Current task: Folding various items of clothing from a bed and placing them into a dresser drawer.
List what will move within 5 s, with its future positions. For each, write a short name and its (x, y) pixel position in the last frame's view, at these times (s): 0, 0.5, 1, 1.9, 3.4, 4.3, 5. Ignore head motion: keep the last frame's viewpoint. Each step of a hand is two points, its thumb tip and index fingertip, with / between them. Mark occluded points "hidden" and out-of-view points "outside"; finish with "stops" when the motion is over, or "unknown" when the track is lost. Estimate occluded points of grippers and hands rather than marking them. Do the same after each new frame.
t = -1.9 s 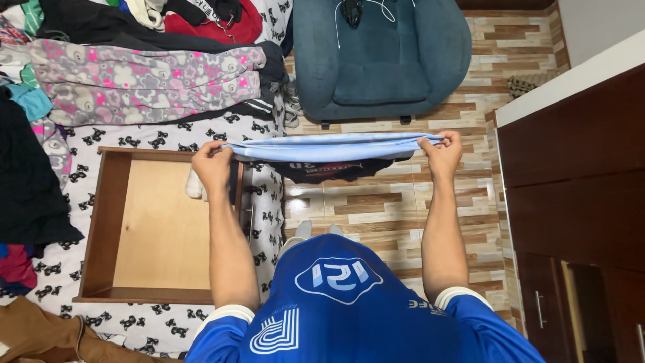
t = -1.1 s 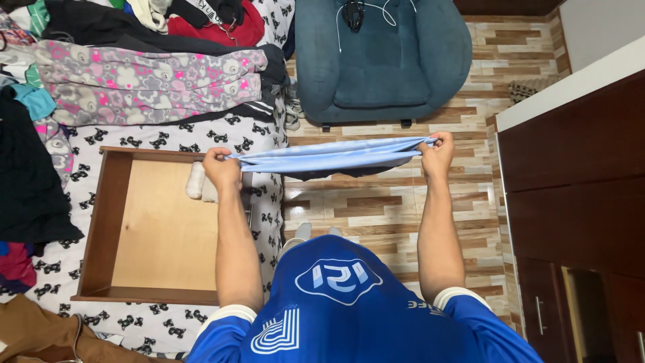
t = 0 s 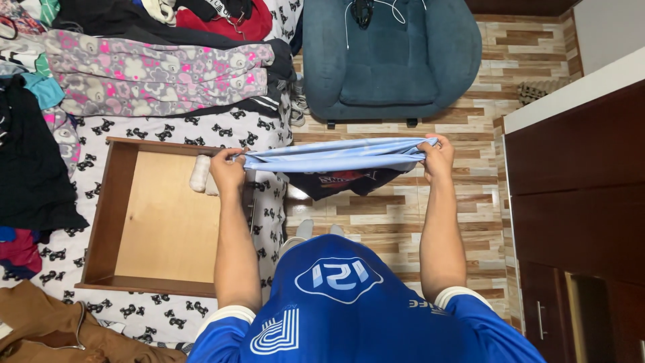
navy basketball jersey with light blue lining: (338, 163) (334, 158) (332, 151) (335, 162) (336, 163) (294, 122) (225, 48)
left hand: (243, 157)/(240, 152) (234, 157)/(237, 148) (244, 151)/(234, 148) (244, 152)/(226, 158) (233, 168)/(236, 164) (188, 139)/(190, 121) (112, 63)/(108, 46)
right hand: (419, 144)/(427, 133) (422, 142)/(421, 136) (424, 134)/(421, 129) (424, 136)/(431, 130) (428, 137)/(423, 134) (386, 77)/(374, 69) (327, 3)/outside

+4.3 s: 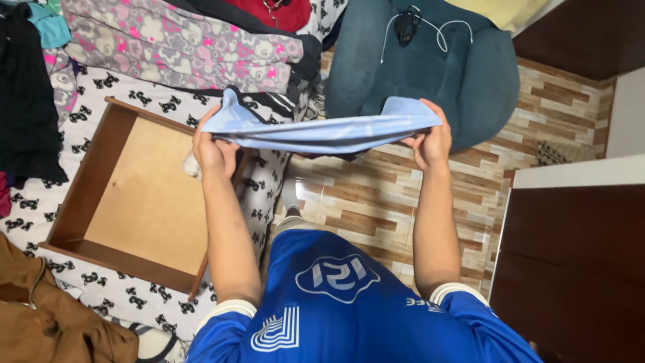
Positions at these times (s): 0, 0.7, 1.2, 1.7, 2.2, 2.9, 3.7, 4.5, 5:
navy basketball jersey with light blue lining: (324, 133) (273, 38) outside outside (264, 76) (272, 71) (263, 68) (272, 52) (271, 56)
left hand: (212, 123)/(217, 105) (151, 26)/(151, 6) outside outside (207, 134)/(203, 124) (222, 143)/(223, 146) (282, 60)/(284, 58) (283, 21)/(279, 21) (258, 23)/(254, 19)
right hand: (432, 112)/(421, 100) (392, 18)/(381, 4) outside outside (336, 97)/(336, 88) (338, 114)/(337, 111) (325, 115)/(324, 104) (306, 108)/(303, 98) (280, 115)/(275, 103)

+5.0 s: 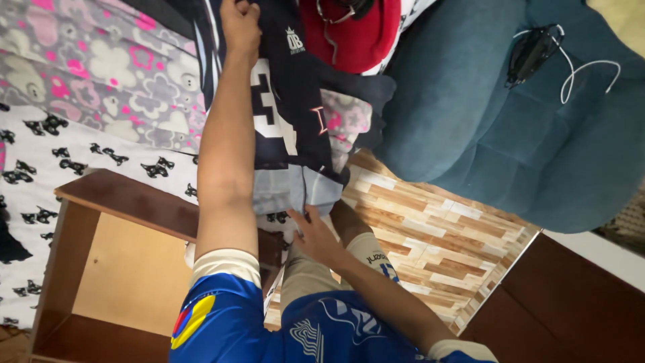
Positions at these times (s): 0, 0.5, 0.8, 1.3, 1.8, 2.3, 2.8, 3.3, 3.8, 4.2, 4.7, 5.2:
navy basketball jersey with light blue lining: (282, 106) (284, 115) (286, 116) (292, 115) (290, 118) (291, 114) (279, 130) (272, 137) (279, 137) (304, 119) (317, 122) (313, 139)
left hand: (257, 3)/outside (261, 134)/(256, 129) (316, 214)/(303, 195) (321, 208)/(322, 201) (336, 221)/(327, 201) (320, 201)/(310, 194) (279, 204)/(249, 203) (261, 209)/(250, 208) (319, 226)/(312, 223) (345, 221)/(338, 209) (322, 205)/(309, 191) (310, 223)/(303, 209)
right hand: (295, 233)/(288, 211) (337, 206)/(337, 195) (347, 192)/(348, 183) (356, 173)/(354, 164) (348, 174)/(341, 166) (349, 171)/(350, 153) (293, 137)/(290, 131) (232, 110)/(213, 82) (255, 82)/(247, 67) (339, 76)/(331, 58) (349, 202)/(353, 187) (341, 211)/(338, 202)

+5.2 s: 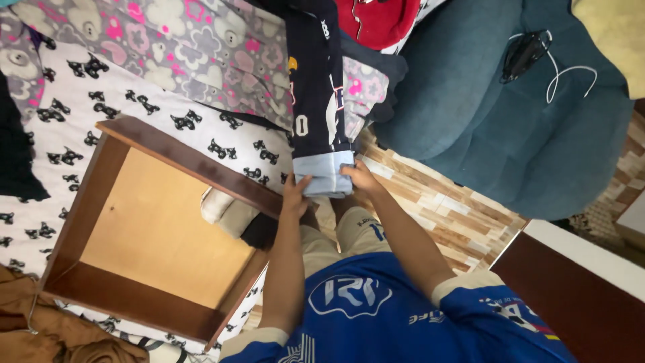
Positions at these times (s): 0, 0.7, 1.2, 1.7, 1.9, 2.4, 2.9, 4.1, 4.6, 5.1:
navy basketball jersey with light blue lining: (319, 97) (313, 116) (306, 177) (315, 131) (323, 117) (289, 85) (286, 88) (271, 83) (279, 82) (286, 81)
left hand: (311, 177)/(304, 166) (303, 195)/(292, 162) (266, 252)/(282, 213) (230, 141)/(239, 109) (224, 96)/(230, 76) (299, 97)/(292, 71) (363, 142)/(364, 137) (329, 130)/(333, 128) (350, 145)/(338, 138) (330, 136)/(325, 129)
right hand: (340, 171)/(337, 164) (334, 176)/(322, 173) (321, 122)/(314, 121) (373, 144)/(369, 126) (373, 140)/(369, 127) (352, 156)/(352, 149) (358, 155)/(357, 157) (358, 140)/(346, 123) (348, 125)/(351, 124) (362, 124)/(348, 111)

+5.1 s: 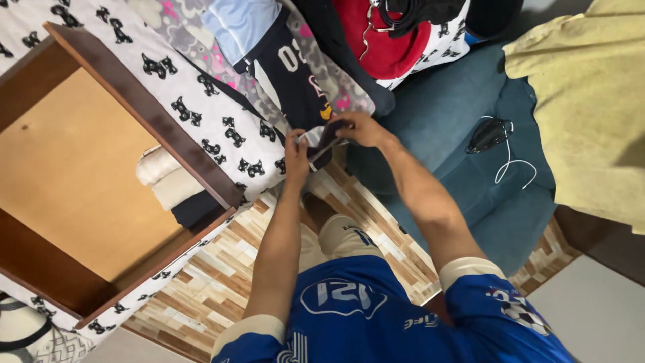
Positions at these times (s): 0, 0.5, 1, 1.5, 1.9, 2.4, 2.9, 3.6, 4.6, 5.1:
navy basketball jersey with light blue lining: (282, 73) (284, 74) (290, 75) (294, 79) (294, 78) (298, 89) (305, 90) (308, 99) (318, 123) (331, 166)
left hand: (305, 139)/(302, 131) (314, 144)/(305, 135) (328, 146)/(316, 130) (310, 127)/(301, 130) (317, 136)/(308, 126) (309, 126)/(293, 117) (309, 131)/(299, 121) (303, 121)/(283, 107) (286, 111)/(291, 117) (308, 176)/(320, 148)
right hand: (338, 137)/(329, 121) (333, 115)/(341, 119) (336, 113)/(340, 109) (338, 112)/(346, 120) (339, 105)/(340, 102) (329, 102)/(339, 105) (335, 100)/(346, 105) (326, 94)/(338, 93) (334, 102)/(337, 111) (339, 153)/(332, 159)

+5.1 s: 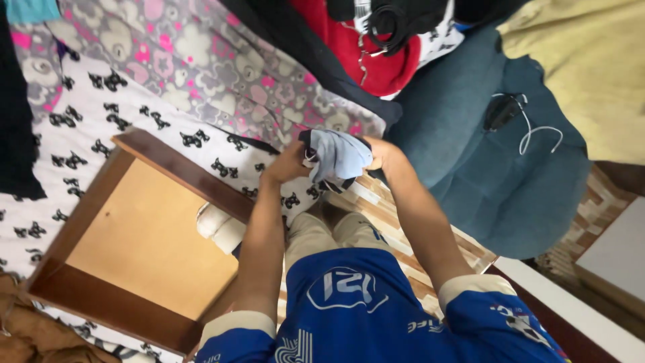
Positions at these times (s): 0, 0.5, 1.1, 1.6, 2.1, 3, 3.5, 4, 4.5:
navy basketball jersey with light blue lining: (336, 156) (333, 151) (354, 145) (360, 139) (338, 144) (326, 142) (321, 148) (315, 135) (309, 132)
left hand: (314, 171)/(320, 142) (325, 145)/(326, 132) (346, 147)/(339, 128) (336, 140)/(336, 130) (319, 139)/(317, 123) (308, 165)/(295, 154) (307, 160)/(288, 129) (307, 136)/(299, 114) (293, 126)/(282, 101)
right hand: (343, 142)/(337, 149) (355, 158)/(348, 150) (368, 168)/(376, 140) (376, 155)/(393, 128) (353, 152)/(360, 126) (344, 138)/(348, 124) (337, 144)/(339, 131) (332, 144)/(344, 142) (330, 163)/(340, 159)

